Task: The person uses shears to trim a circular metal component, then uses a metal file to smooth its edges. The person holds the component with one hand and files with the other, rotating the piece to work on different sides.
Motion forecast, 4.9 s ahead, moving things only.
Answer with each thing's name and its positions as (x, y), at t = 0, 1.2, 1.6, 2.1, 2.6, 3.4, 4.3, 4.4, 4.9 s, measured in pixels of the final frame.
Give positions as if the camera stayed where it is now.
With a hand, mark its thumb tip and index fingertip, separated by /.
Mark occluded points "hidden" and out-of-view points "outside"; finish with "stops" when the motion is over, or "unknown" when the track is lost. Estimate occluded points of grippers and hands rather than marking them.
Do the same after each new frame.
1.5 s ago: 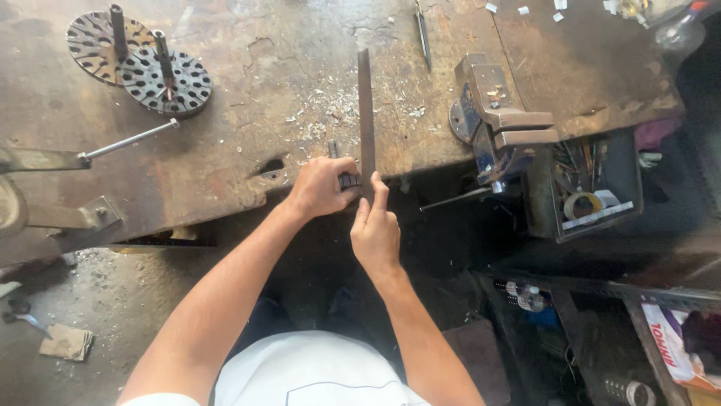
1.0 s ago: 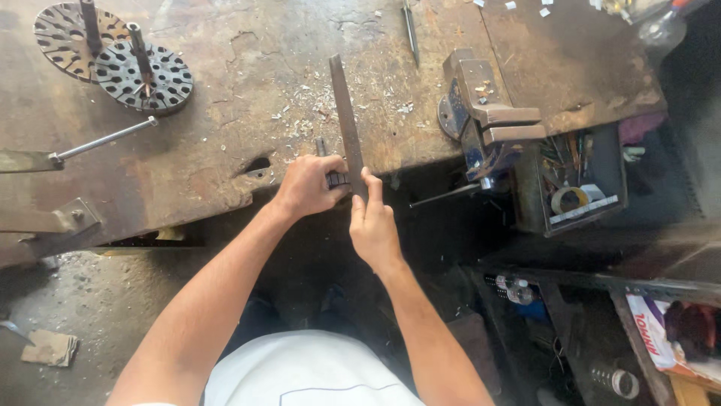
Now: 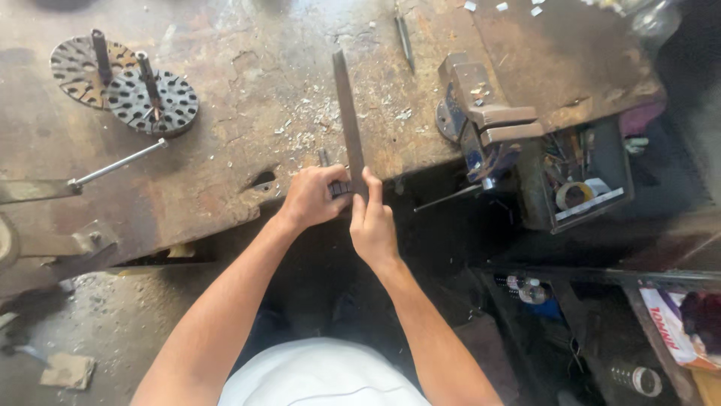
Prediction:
long flat metal file: (350, 126) (363, 224) (368, 214) (370, 219) (375, 224) (360, 181) (349, 126) (353, 150) (349, 160)
right hand: (361, 207)/(370, 180) (368, 282)/(381, 249) (380, 280)/(390, 246) (383, 287)/(391, 252) (388, 286)/(395, 249) (379, 252)/(380, 224) (361, 212)/(370, 186) (373, 233)/(378, 205) (372, 227)/(376, 199)

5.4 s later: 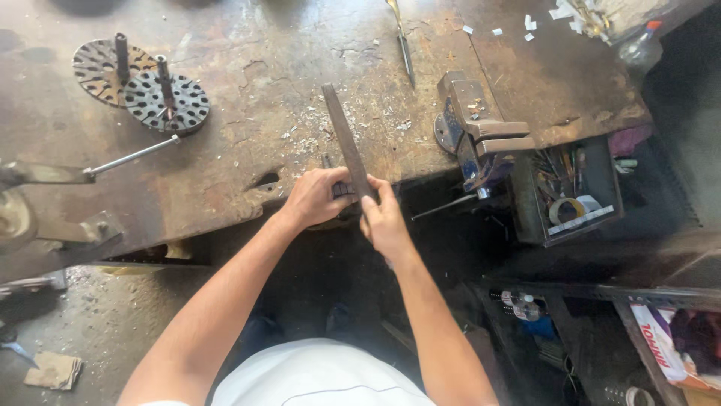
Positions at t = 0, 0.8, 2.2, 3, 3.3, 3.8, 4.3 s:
long flat metal file: (350, 150) (361, 160) (361, 162) (365, 157) (359, 159) (360, 137) (358, 139)
slotted metal disc with shaft: (338, 189) (342, 194) (343, 191) (345, 202) (343, 197) (341, 190) (342, 189)
right hand: (368, 205)/(370, 186) (370, 245)/(380, 218) (371, 246)/(382, 217) (375, 207)/(375, 187) (374, 222)/(375, 200) (366, 220)/(377, 194) (364, 226)/(374, 198)

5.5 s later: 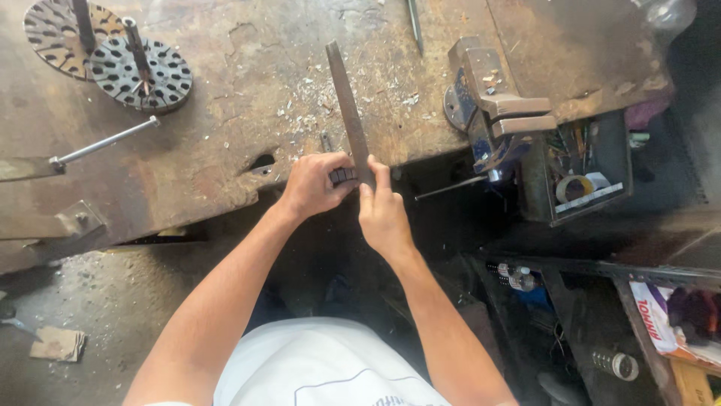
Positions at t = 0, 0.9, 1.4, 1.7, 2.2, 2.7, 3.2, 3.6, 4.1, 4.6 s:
long flat metal file: (353, 120) (361, 138) (379, 222) (359, 136) (359, 112) (357, 126) (351, 126) (368, 189) (357, 148) (366, 175)
right hand: (368, 196)/(374, 169) (377, 192)/(374, 172) (397, 301)/(405, 269) (368, 227)/(377, 198) (368, 206)/(378, 180) (369, 216)/(378, 189) (368, 215)/(377, 188) (380, 261)/(390, 227) (375, 199)/(374, 177) (369, 246)/(383, 214)

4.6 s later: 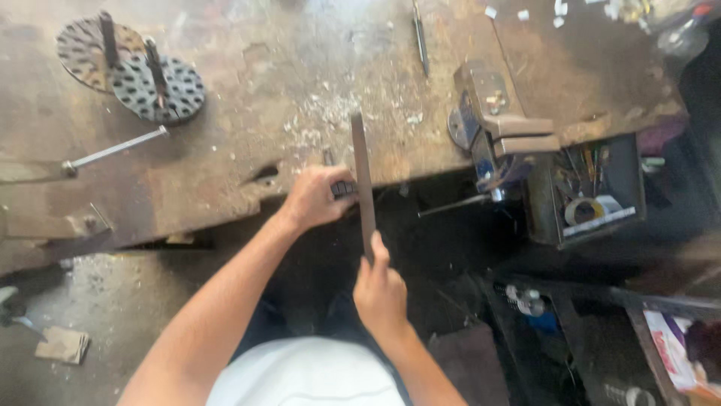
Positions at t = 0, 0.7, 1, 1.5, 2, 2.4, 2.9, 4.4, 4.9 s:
long flat metal file: (364, 187) (352, 135) (375, 219) (374, 229) (379, 238) (355, 152) (369, 228) (377, 239) (376, 233)
right hand: (364, 258)/(380, 227) (366, 209)/(372, 183) (384, 283)/(396, 247) (389, 294)/(399, 254) (389, 308)/(400, 266) (365, 196)/(365, 177) (373, 295)/(387, 259) (386, 300)/(398, 258) (386, 304)/(399, 265)

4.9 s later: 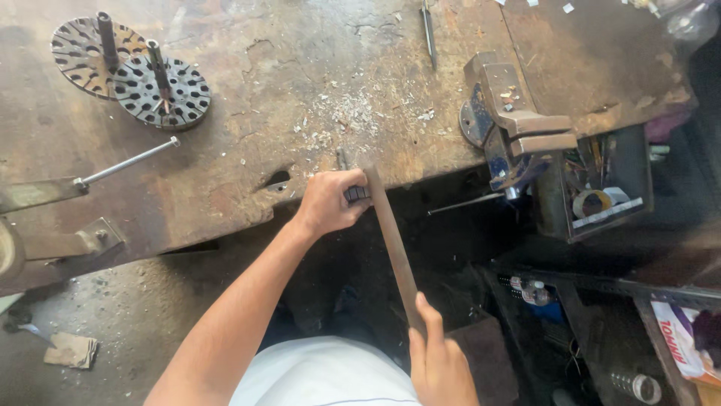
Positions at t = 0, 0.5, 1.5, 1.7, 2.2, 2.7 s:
long flat metal file: (393, 240) (370, 156) (397, 241) (373, 133) (369, 130) (386, 146)
slotted metal disc with shaft: (353, 194) (354, 192) (359, 187) (358, 187) (357, 182) (348, 180)
left hand: (370, 202)/(365, 188) (367, 197)/(366, 180) (371, 200)/(371, 184) (370, 198)/(370, 181) (371, 192)/(367, 177) (353, 166)/(343, 157)
right hand: (407, 312)/(418, 272) (383, 205)/(382, 186) (403, 309)/(415, 271) (384, 218)/(394, 189) (381, 218)/(391, 191) (398, 199)/(415, 177)

